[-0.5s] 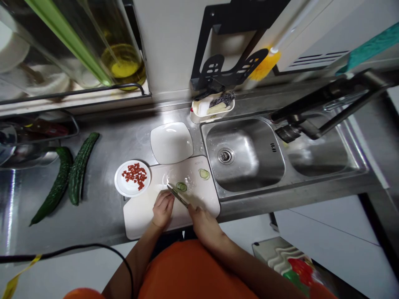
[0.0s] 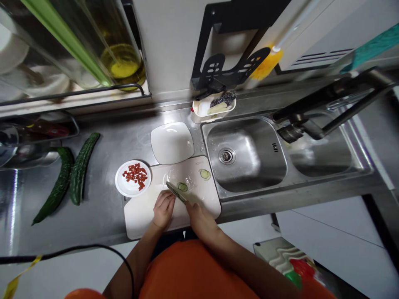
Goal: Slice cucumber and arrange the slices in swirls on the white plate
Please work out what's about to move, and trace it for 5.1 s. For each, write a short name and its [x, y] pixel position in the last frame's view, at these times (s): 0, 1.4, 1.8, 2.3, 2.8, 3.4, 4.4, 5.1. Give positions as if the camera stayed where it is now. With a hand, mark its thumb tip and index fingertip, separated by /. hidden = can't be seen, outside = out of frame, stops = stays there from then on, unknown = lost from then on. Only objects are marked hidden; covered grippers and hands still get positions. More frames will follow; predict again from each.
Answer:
kitchen knife: [179, 194] [185, 203] [185, 203] [182, 201] [181, 198] [179, 196] [180, 197] [184, 195]
left hand: [173, 199]/[176, 197] [172, 199]/[175, 198] [172, 199]/[175, 198] [172, 199]/[175, 198] [172, 199]/[175, 198] [173, 199]/[176, 198] [172, 200]/[174, 197] [174, 207]/[176, 201]
right hand: [195, 209]/[188, 206] [206, 222]/[195, 218] [204, 220]/[194, 216] [203, 218]/[193, 215] [199, 215]/[190, 210] [195, 210]/[189, 208] [200, 215]/[191, 211] [201, 208]/[196, 202]

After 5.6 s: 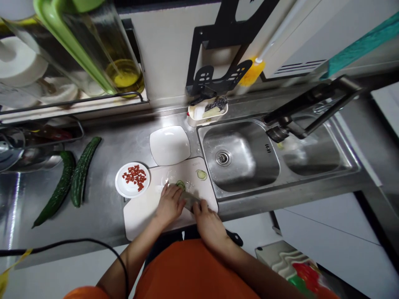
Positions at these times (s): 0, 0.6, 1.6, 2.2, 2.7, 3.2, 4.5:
kitchen knife: [190, 200] [183, 196] [182, 204] [182, 203] [181, 202] [178, 200] [175, 194]
left hand: [185, 200]/[187, 189] [172, 203]/[172, 198] [169, 201]/[171, 198] stops
right hand: [202, 212]/[196, 207] [201, 214]/[194, 209] [203, 221]/[193, 214] [203, 220]/[192, 214] [202, 218]/[192, 216] [198, 216]/[190, 214] [191, 208]/[184, 205]

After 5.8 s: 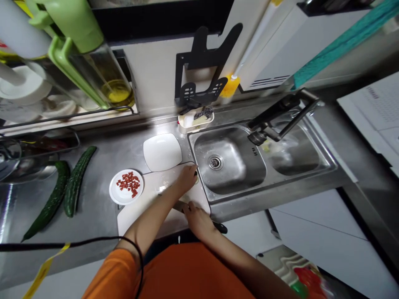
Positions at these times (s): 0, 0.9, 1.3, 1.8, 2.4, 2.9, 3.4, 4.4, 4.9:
kitchen knife: [181, 206] [178, 206] [179, 208] [180, 209] [175, 203] [174, 203] [174, 202] [179, 206] [181, 206]
left hand: [195, 175]/[199, 167] [170, 205]/[170, 205] [169, 205]/[168, 208] [157, 196]/[160, 194] [155, 196]/[157, 198] [155, 196]/[157, 199] [155, 196]/[157, 198] [155, 195]/[158, 193] [170, 191]/[175, 191]
right hand: [191, 213]/[186, 209] [189, 214]/[182, 206] [190, 216]/[183, 211] [197, 222]/[193, 221] [190, 217]/[182, 213] [189, 217]/[181, 213] [187, 216]/[181, 215] [200, 224]/[189, 218] [197, 222]/[188, 216]

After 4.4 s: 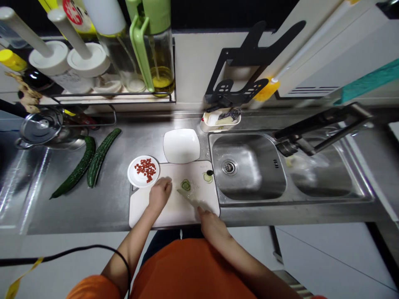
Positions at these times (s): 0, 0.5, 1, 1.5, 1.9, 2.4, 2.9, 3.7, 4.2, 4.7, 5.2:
thin cucumber slice: hidden [187, 186] [187, 186] [176, 185] [176, 187] [175, 188] [175, 188] [175, 187] [173, 187] [165, 185] [164, 185]
left hand: [169, 184]/[172, 183] [184, 185]/[189, 185] [183, 186]/[188, 187] [174, 186]/[175, 186] [174, 189]/[176, 187] [174, 188]/[174, 191] [171, 189]/[174, 188] [171, 188]/[173, 188] [172, 186]/[171, 188] [161, 187]/[164, 185] [185, 185]/[186, 183]
right hand: [210, 221]/[198, 214] [208, 219]/[198, 212] [208, 218]/[198, 212] [210, 220]/[199, 212] [211, 222]/[201, 214] [212, 221]/[201, 214] [205, 216]/[196, 210] [201, 214]/[193, 208] [211, 224]/[200, 215] stops

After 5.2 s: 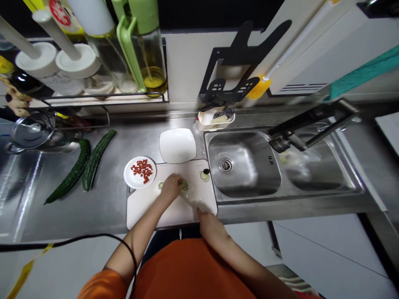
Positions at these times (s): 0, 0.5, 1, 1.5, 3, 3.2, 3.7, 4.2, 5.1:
thin cucumber slice: [184, 184] [185, 185] [182, 183] [174, 187] [174, 187] [175, 187] [162, 184] stops
left hand: [182, 185]/[183, 182] [183, 185]/[184, 183] [179, 185]/[181, 184] [170, 188]/[171, 189] [171, 187]/[172, 189] [173, 186]/[172, 189] [160, 185]/[160, 189] [166, 184]/[167, 184] [184, 185]/[185, 184]

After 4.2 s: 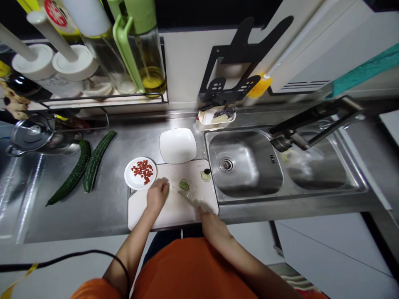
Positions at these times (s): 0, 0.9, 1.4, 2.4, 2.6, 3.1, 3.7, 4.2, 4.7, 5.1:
thin cucumber slice: hidden [186, 186] [184, 183] [179, 184] [176, 187] [173, 186] [174, 190] stops
left hand: [167, 185]/[168, 185] [184, 185]/[186, 185] [182, 182]/[182, 180] [177, 183]/[179, 181] [173, 188]/[174, 188] [170, 187]/[171, 190] [170, 192]/[172, 195] stops
right hand: [211, 221]/[200, 213] [209, 219]/[200, 213] [209, 219]/[200, 213] [210, 218]/[200, 211] [213, 221]/[201, 212] [207, 216]/[197, 209] [206, 216]/[197, 211] [203, 214]/[196, 212] [201, 215]/[194, 212] [207, 222]/[199, 216]

